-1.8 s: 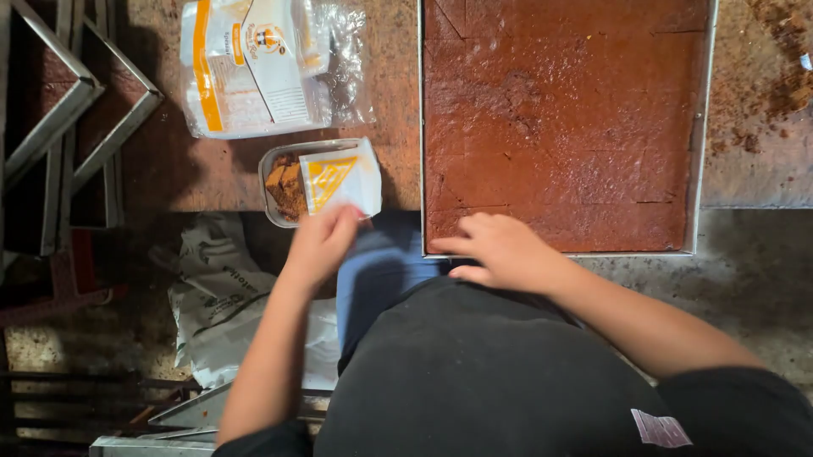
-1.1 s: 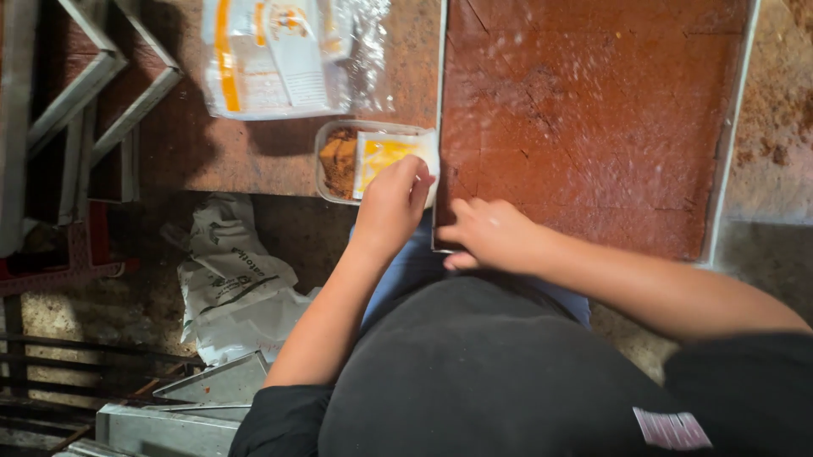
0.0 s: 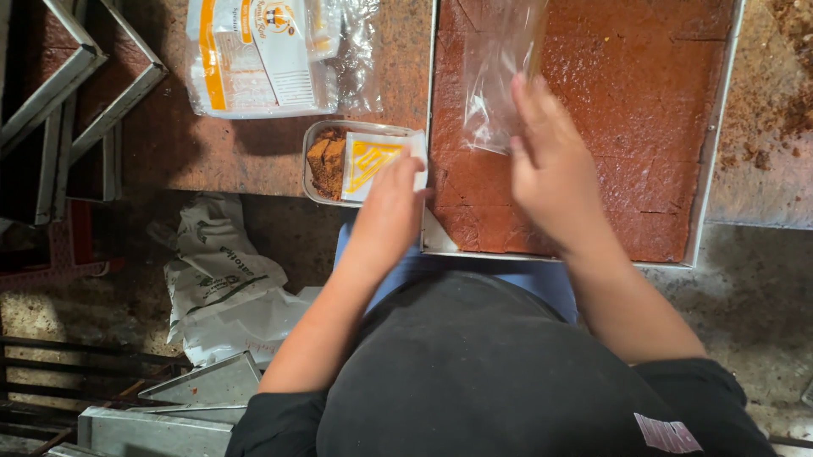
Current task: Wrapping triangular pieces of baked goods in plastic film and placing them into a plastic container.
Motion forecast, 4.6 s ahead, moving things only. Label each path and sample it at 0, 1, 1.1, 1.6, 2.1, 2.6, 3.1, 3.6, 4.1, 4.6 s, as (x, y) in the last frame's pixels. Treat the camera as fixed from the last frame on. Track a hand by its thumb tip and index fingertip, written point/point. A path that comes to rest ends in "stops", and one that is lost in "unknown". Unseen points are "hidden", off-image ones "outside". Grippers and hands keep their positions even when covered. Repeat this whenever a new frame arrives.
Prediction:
triangular brown cake piece: (447, 225) (507, 103) (500, 61) (484, 95) (484, 95) (484, 95) (484, 95) (488, 97) hidden hidden
clear wrapper with yellow label: hidden (506, 107) (496, 70) (488, 92) (488, 92) (488, 92) (488, 92) (485, 93) hidden hidden
triangular brown cake piece: hidden hidden hidden (481, 148) (467, 168) hidden hidden hidden hidden hidden
clear wrapper with yellow label: hidden hidden hidden (431, 180) (470, 164) hidden hidden hidden hidden hidden
triangular brown cake piece: hidden hidden hidden (483, 182) (535, 135) (536, 137) (468, 169) hidden hidden hidden
triangular brown cake piece: hidden hidden hidden hidden hidden (445, 131) (445, 131) (445, 131) (443, 132) (509, 122)
left hand: (425, 193)/(421, 171) (430, 186)/(427, 159) (415, 192)/(414, 183) (427, 190)/(440, 160) (493, 231)/(526, 205) (423, 190)/(418, 191) (469, 233)/(506, 204) (410, 180)/(404, 178) (405, 176)/(410, 181) (410, 193)/(413, 183)
right hand: (516, 145)/(519, 76) (517, 144)/(513, 85) (452, 174)/(454, 105) (512, 164)/(529, 141) (499, 216)/(480, 207) (529, 132)/(537, 118) (483, 170)/(493, 131) (500, 143)/(475, 136) (451, 157)/(445, 87) (535, 122)/(524, 97)

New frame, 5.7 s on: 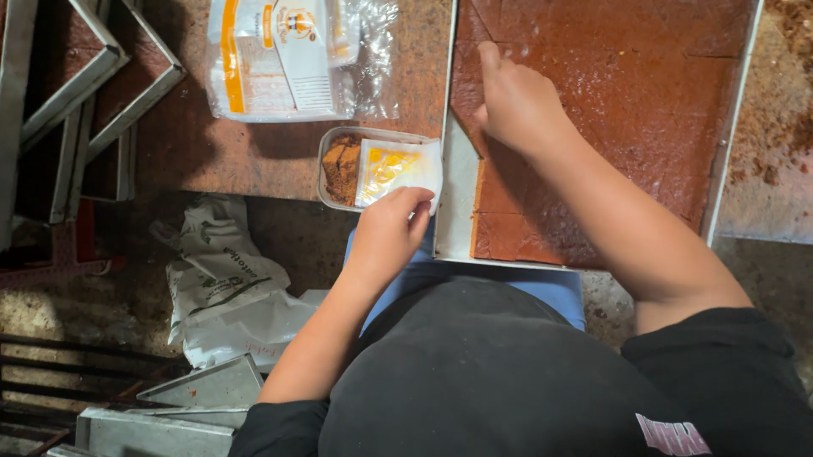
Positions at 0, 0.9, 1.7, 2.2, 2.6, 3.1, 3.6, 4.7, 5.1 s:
triangular brown cake piece: (473, 124) (492, 174) hidden hidden hidden hidden hidden hidden hidden
triangular brown cake piece: hidden (470, 75) (520, 110) (454, 181) hidden hidden hidden hidden hidden
triangular brown cake piece: hidden hidden (506, 143) (533, 181) (533, 181) (527, 197) (504, 199) hidden hidden
triangular brown cake piece: hidden hidden (473, 22) (473, 22) (473, 22) (473, 22) (473, 22) (469, 22) (466, 42)
left hand: (424, 211)/(429, 200) (475, 216)/(506, 192) (422, 204)/(429, 196) (469, 214)/(497, 170) (421, 211)/(431, 199) (428, 199)/(431, 198) (439, 221)/(460, 185) (418, 206)/(418, 206) (418, 203)/(421, 206)
right hand: (496, 106)/(489, 60) (498, 163)/(477, 150) (512, 131)/(514, 105) (486, 211)/(486, 185) (614, 116)/(620, 58) (526, 192)/(533, 169) (523, 220)/(522, 193) (455, 67)/outside (456, 76)/(478, 27)

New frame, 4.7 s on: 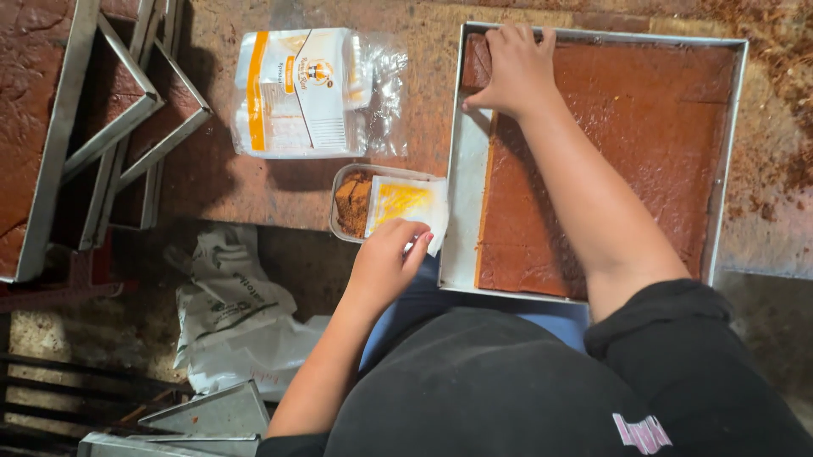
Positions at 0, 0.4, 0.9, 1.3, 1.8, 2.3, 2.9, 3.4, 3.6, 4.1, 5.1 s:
triangular brown cake piece: (475, 70) (472, 87) (556, 163) (556, 214) (503, 247) hidden hidden hidden hidden hidden hidden
triangular brown cake piece: hidden hidden (557, 182) (586, 251) (586, 251) (586, 251) (522, 244) hidden hidden hidden hidden
clear wrapper with yellow label: hidden hidden hidden hidden hidden hidden (450, 224) (539, 65) hidden hidden hidden
left hand: (426, 238)/(426, 238) (427, 235)/(429, 237) (431, 239)/(438, 238) (443, 245)/(447, 236) (475, 246)/(500, 211) (444, 247)/(430, 239) (429, 253)/(449, 213) (494, 290)/(512, 276) (492, 279)/(519, 255) (486, 279)/(512, 255) (437, 230)/(446, 222)
right hand: (462, 108)/(490, 40) (463, 116)/(484, 73) (571, 166)/(543, 134) (548, 233)/(550, 208) (493, 257)/(481, 226) (572, 195)/(572, 149) (507, 241)/(491, 219) (525, 156)/(532, 100) (464, 169)/(482, 157) (479, 216)/(494, 215) (563, 227)/(560, 196)

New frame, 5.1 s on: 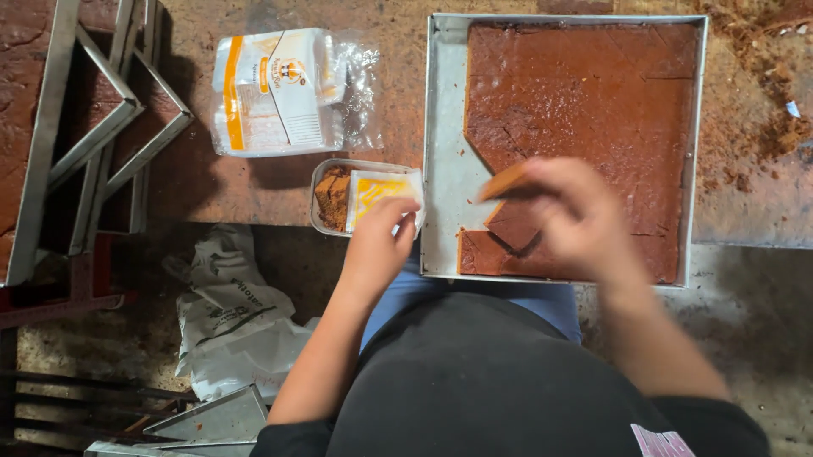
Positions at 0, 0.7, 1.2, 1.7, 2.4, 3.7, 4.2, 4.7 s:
triangular brown cake piece: (508, 180) (458, 220) hidden hidden hidden hidden hidden hidden
triangular brown cake piece: (516, 216) (516, 216) (516, 216) (559, 188) (469, 200) hidden hidden hidden
triangular brown cake piece: (511, 234) (511, 234) (511, 234) (511, 234) hidden (515, 247) (461, 231) (525, 3)
clear wrapper with yellow label: hidden hidden hidden hidden hidden hidden (437, 216) (510, 53)
left hand: (411, 216)/(419, 207) (452, 228)/(471, 191) (402, 227)/(409, 220) (406, 208)/(398, 210) (482, 246)/(513, 207) (404, 221)/(410, 215) (441, 237)/(459, 195) (409, 230)/(401, 209)
right hand: (528, 203)/(521, 172) (469, 230)/(475, 236) (561, 158)/(577, 95) (555, 202)/(582, 185) (485, 216)/(502, 210) (507, 274)/(502, 242) (480, 250)/(452, 229) (552, 172)/(512, 132)

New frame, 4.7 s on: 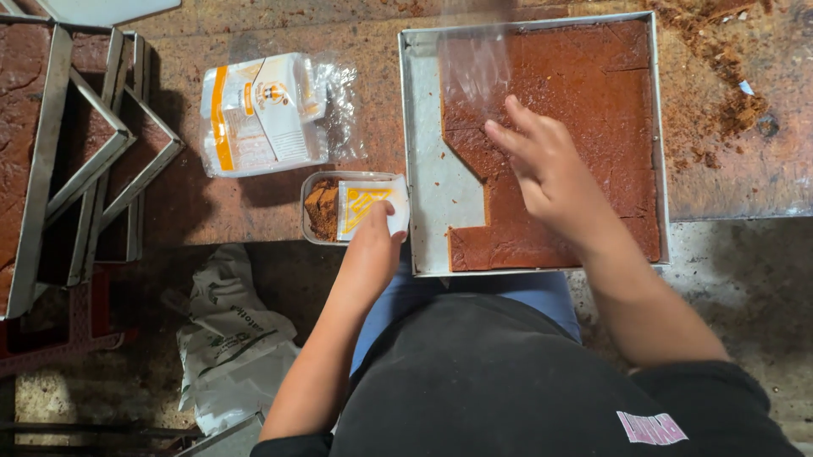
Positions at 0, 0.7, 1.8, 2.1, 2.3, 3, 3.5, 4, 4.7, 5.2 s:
triangular brown cake piece: (476, 242) (467, 227) hidden hidden hidden hidden hidden hidden hidden hidden
triangular brown cake piece: (462, 256) (462, 256) (462, 256) (470, 234) (430, 211) hidden hidden hidden hidden hidden
triangular brown cake piece: hidden hidden hidden hidden hidden (449, 52) (450, 63) (448, 63) (486, 79) (554, 159)
left hand: (400, 233)/(391, 214) (399, 234)/(396, 232) (414, 225)/(402, 224) (399, 229)/(399, 222) (407, 228)/(420, 195) (467, 264)/(486, 252) (474, 262)/(472, 262) (475, 262)/(469, 262) (420, 233)/(431, 216) (401, 231)/(403, 224)
right hand: (527, 163)/(485, 128) (466, 233)/(461, 221) (480, 200)/(442, 177) (467, 250)/(450, 209) (449, 230)/(423, 216) (466, 92)/(464, 44) (423, 79)/(460, 43) (431, 88)/(464, 46) (463, 99)/(486, 54) (556, 176)/(579, 162)

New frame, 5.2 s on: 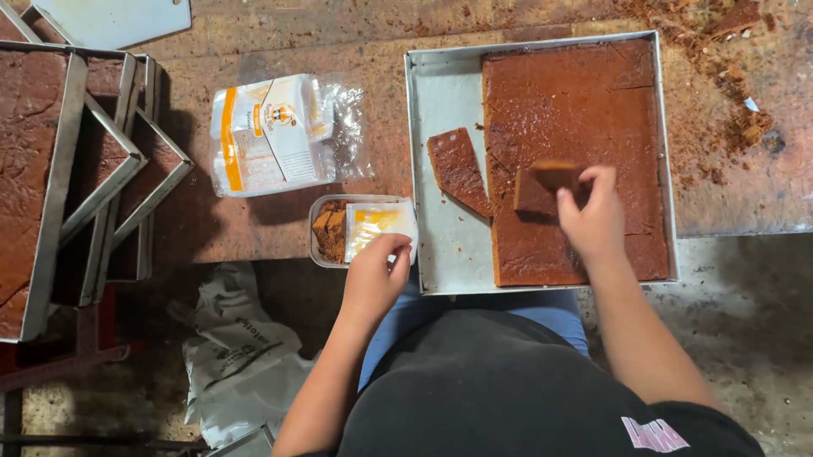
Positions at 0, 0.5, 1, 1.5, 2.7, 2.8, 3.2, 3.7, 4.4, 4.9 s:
triangular brown cake piece: (559, 176) (444, 224) hidden hidden hidden hidden hidden hidden hidden hidden
triangular brown cake piece: (531, 194) (531, 194) (531, 194) (443, 234) hidden hidden hidden hidden hidden hidden
triangular brown cake piece: (471, 194) (471, 194) (471, 194) (471, 194) (409, 232) (433, 228) hidden hidden hidden hidden
clear wrapper with yellow label: hidden hidden hidden hidden (389, 203) (410, 206) hidden hidden hidden hidden
triangular brown cake piece: (446, 146) (446, 146) (446, 146) (446, 146) (446, 146) (446, 146) (443, 152) (449, 230) (449, 255) hidden
triangular brown cake piece: (460, 164) (460, 164) (460, 164) (460, 164) (460, 164) (460, 164) (452, 171) (456, 269) stops
left hand: (408, 250)/(409, 242) (448, 266)/(470, 236) (418, 255)/(408, 248) (418, 248)/(427, 208) (402, 242)/(407, 200) (425, 246)/(438, 215) (401, 258)/(402, 260) (400, 249)/(398, 249) (437, 260)/(455, 233) (406, 232)/(409, 234)
right hand: (561, 193)/(584, 179) (459, 241)/(466, 226) (540, 202)/(567, 140) (465, 256)/(436, 235) (439, 243)/(414, 238) (440, 240)/(430, 225) (448, 167)/(433, 127) (459, 238)/(448, 224) (463, 244)/(456, 245) (449, 285)/(431, 244)

